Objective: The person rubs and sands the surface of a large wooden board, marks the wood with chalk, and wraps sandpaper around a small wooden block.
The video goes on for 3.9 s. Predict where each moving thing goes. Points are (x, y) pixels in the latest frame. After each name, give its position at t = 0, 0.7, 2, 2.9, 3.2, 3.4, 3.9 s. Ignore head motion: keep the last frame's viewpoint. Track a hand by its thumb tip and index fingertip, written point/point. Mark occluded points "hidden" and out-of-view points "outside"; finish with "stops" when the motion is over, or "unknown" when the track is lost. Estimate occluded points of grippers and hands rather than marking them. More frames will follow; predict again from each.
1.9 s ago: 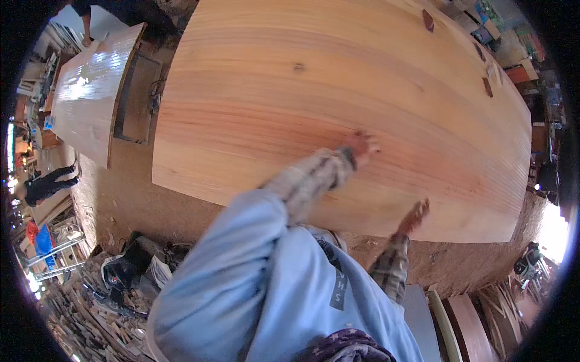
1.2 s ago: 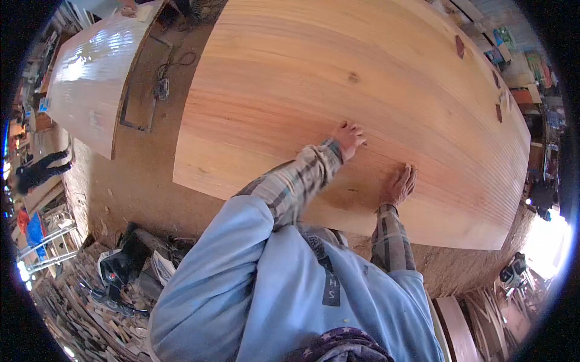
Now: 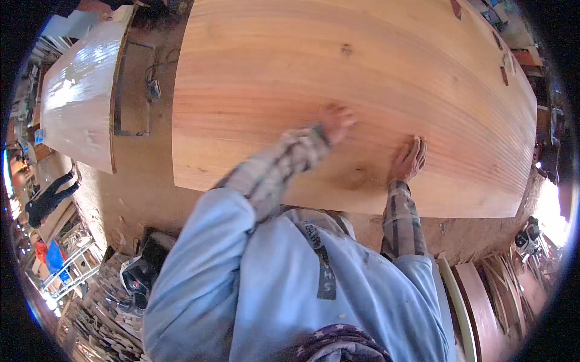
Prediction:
small reddish-brown piece of sandpaper: (344, 120) (361, 118) (302, 132) (434, 184) (448, 172) (445, 173) (386, 154)
left hand: (345, 129)/(349, 125) (348, 119)/(356, 117) (296, 119)/(292, 117) (337, 166)/(332, 168) (320, 156)/(312, 146) (328, 156)/(317, 143) (316, 156)/(299, 142)
right hand: (407, 144)/(418, 137) (407, 146)/(418, 138) (374, 158)/(377, 145) (437, 178)/(437, 171) (448, 172)/(448, 168) (444, 174)/(444, 168) (392, 161)/(386, 156)

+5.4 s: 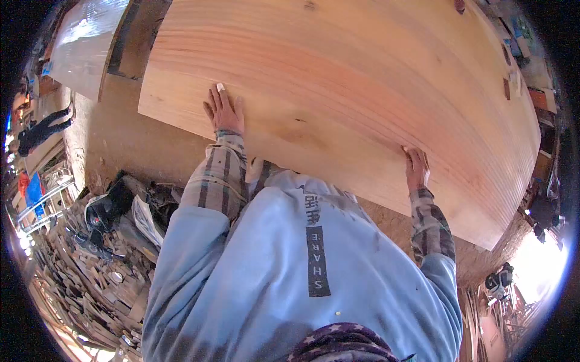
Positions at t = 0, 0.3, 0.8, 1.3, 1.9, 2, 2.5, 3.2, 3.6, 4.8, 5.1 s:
small reddish-brown piece of sandpaper: (409, 152) (282, 92) (344, 120) (238, 77) (157, 59) (190, 65) (147, 56) (150, 55) (246, 77) (268, 84) (389, 141)
left hand: (239, 97)/(218, 86) (241, 97)/(219, 84) (155, 75)/(140, 75) (154, 74)/(140, 75) (154, 75)/(140, 75) (153, 75)/(139, 75) (154, 75)/(141, 75) (154, 76)/(141, 75) (153, 76)/(140, 75) (158, 87)/(142, 85) (204, 107)/(183, 102)
right hand: (399, 150)/(398, 146) (288, 107)/(280, 93) (339, 120)/(339, 112) (231, 77)/(233, 73) (156, 63)/(157, 59) (185, 69)/(188, 64) (152, 63)/(149, 57) (155, 63)/(151, 55) (240, 78)/(241, 74) (271, 95)/(262, 84) (383, 140)/(382, 134)

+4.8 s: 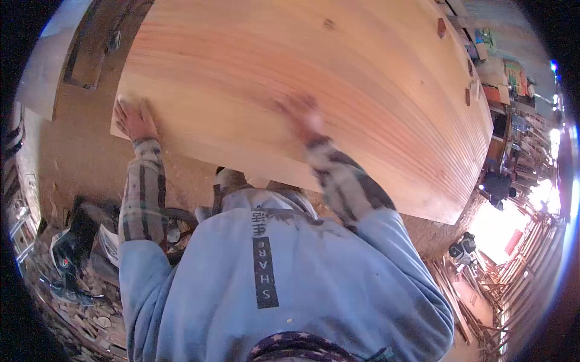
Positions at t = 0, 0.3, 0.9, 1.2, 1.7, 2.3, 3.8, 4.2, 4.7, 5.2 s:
small reddish-brown piece of sandpaper: (286, 105) (386, 155) (393, 155) (312, 115) (316, 117) (327, 122) (384, 150) (410, 170) (425, 179) (404, 168)
left hand: (146, 101)/(122, 98) (215, 129)/(187, 122) (210, 114)/(186, 111) (214, 117)/(190, 114) (217, 118)/(193, 113) (226, 122)/(201, 115) (261, 129)/(240, 119) (351, 154)/(342, 140) (345, 155)/(338, 142) (352, 163)/(347, 152)
right hand: (289, 117)/(281, 104) (381, 155)/(380, 150) (392, 156)/(391, 152) (316, 122)/(314, 116) (317, 122)/(312, 114) (321, 120)/(321, 117) (382, 155)/(380, 148) (408, 173)/(406, 167) (416, 177)/(415, 174) (403, 173)/(403, 166)

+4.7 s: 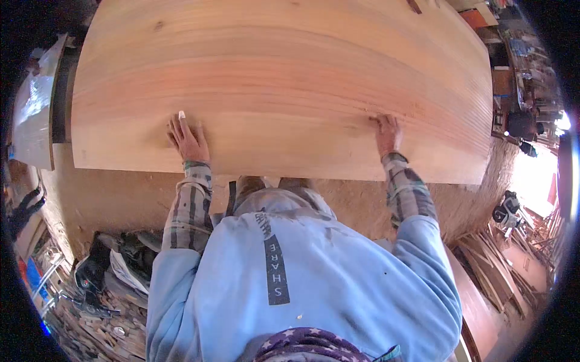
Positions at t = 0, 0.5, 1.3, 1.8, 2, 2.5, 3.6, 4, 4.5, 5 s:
small reddish-brown piece of sandpaper: (377, 120) (325, 112) (415, 134) (367, 113) (414, 126) (349, 107) (436, 126) (346, 99) (389, 111) (419, 119)
left hand: (199, 124)/(179, 114) (211, 129)/(190, 119) (316, 130)/(298, 119) (313, 130)/(295, 119) stops
right hand: (360, 121)/(357, 117) (329, 120)/(321, 111) (414, 138)/(409, 131) (378, 121)/(371, 115) (413, 126)/(410, 121) (355, 117)/(349, 107) (430, 125)/(429, 122) (354, 104)/(347, 98) (389, 115)/(385, 108) (414, 118)/(412, 114)

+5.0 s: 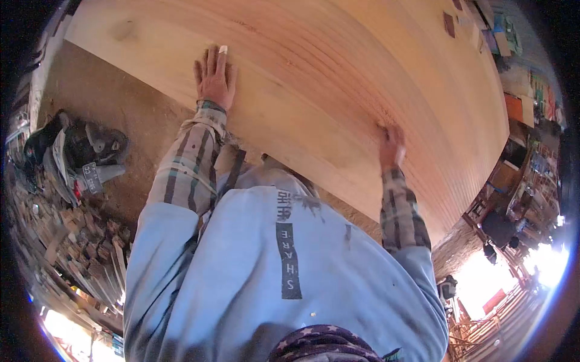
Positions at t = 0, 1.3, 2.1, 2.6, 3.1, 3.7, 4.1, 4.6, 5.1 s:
small reddish-brown piece of sandpaper: (384, 129) outside (405, 155) (419, 176) (360, 110) (363, 104) (421, 164) (375, 112) (336, 77)
left hand: (234, 67)/(223, 48) (187, 55)/(174, 40) (260, 93)/(242, 75) (257, 92)/(239, 76) (249, 90)/(232, 73) (251, 90)/(234, 73) (257, 90)/(241, 73) unknown
right hand: (378, 124)/(378, 119) (190, 5)/outside (403, 157)/(401, 151) (414, 174)/(415, 170) (361, 120)/(361, 112) (365, 114)/(363, 102) (416, 158)/(416, 153) (370, 114)/(373, 106) (339, 87)/(335, 74)

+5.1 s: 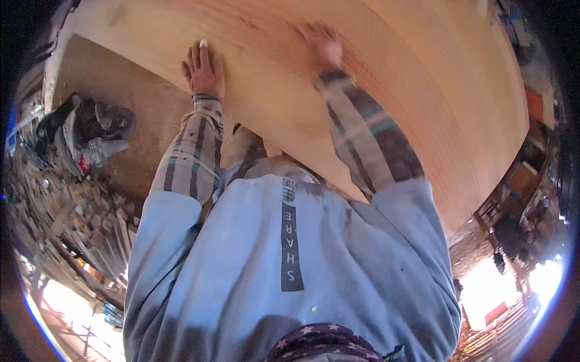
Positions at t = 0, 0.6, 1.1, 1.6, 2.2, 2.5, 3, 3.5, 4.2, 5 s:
small reddish-brown piece of sandpaper: (306, 34) (306, 42) (355, 72) (235, 1) outside (321, 47) (367, 93) (437, 168) (430, 147) (413, 125)
left hand: (219, 56)/(203, 42) (224, 61)/(210, 43) (182, 9)/outside unknown
right hand: (311, 45)/(304, 32) (303, 50)/(299, 36) (343, 67)/(346, 63) (234, 7)/outside (220, 3)/outside (318, 54)/(316, 44) (367, 104)/(367, 89) (437, 167)/(439, 164) (427, 141)/(427, 137) (407, 119)/(409, 114)

